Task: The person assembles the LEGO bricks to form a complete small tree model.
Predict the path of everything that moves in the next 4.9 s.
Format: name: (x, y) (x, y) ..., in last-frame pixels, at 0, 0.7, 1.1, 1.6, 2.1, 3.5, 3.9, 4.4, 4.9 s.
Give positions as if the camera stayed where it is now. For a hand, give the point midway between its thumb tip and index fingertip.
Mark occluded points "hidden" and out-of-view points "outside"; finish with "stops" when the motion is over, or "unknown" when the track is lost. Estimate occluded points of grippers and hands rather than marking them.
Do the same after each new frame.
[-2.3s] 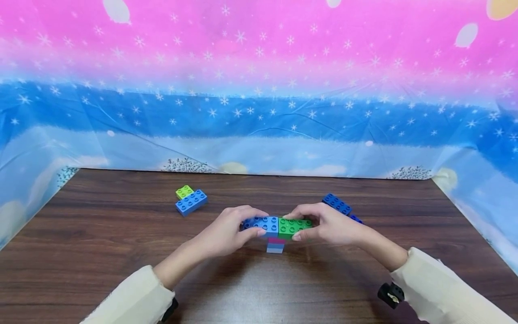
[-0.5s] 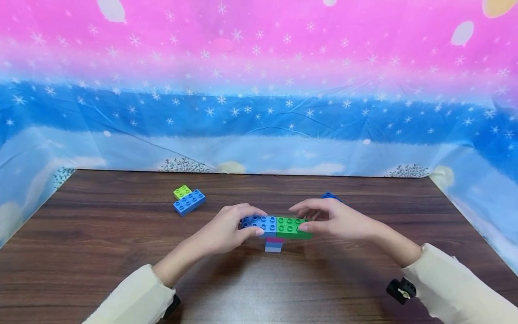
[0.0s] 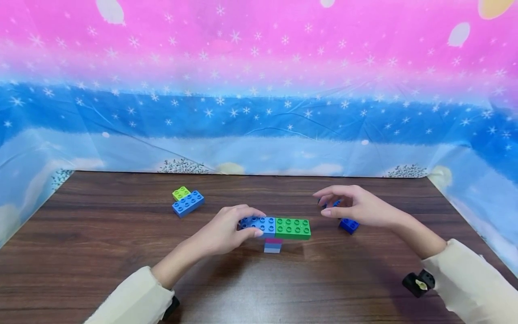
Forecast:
dark blue 2x4 brick: (333, 204) (333, 204) (330, 203) (331, 204) (332, 205) (308, 208) (297, 215) (286, 218) (282, 219)
right hand: (310, 202) (322, 195) (323, 198) (322, 200) (323, 200) (303, 205) (292, 213) (281, 217) (276, 218)

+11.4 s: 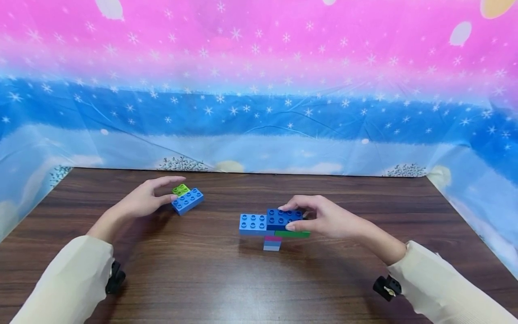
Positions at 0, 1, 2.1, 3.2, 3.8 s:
lime green 2x2 brick: (180, 190) (176, 202) (185, 197) (255, 215) (259, 218)
left hand: (181, 186) (177, 199) (185, 194) (251, 212) (257, 214)

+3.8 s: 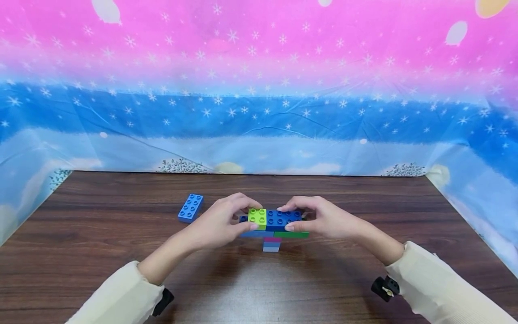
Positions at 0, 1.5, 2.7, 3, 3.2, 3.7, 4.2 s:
left hand: (255, 215) (256, 215) (255, 216) (255, 217) (255, 217) (253, 211) (213, 195)

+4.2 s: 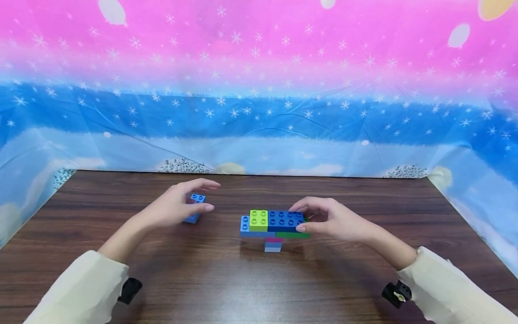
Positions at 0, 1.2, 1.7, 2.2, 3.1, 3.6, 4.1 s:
light blue 2x4 brick: (195, 205) (198, 210) (200, 210) (197, 215) (196, 211) (212, 197) (247, 201)
left hand: (215, 195) (196, 205) (201, 206) (197, 213) (196, 208) (211, 195) (244, 200)

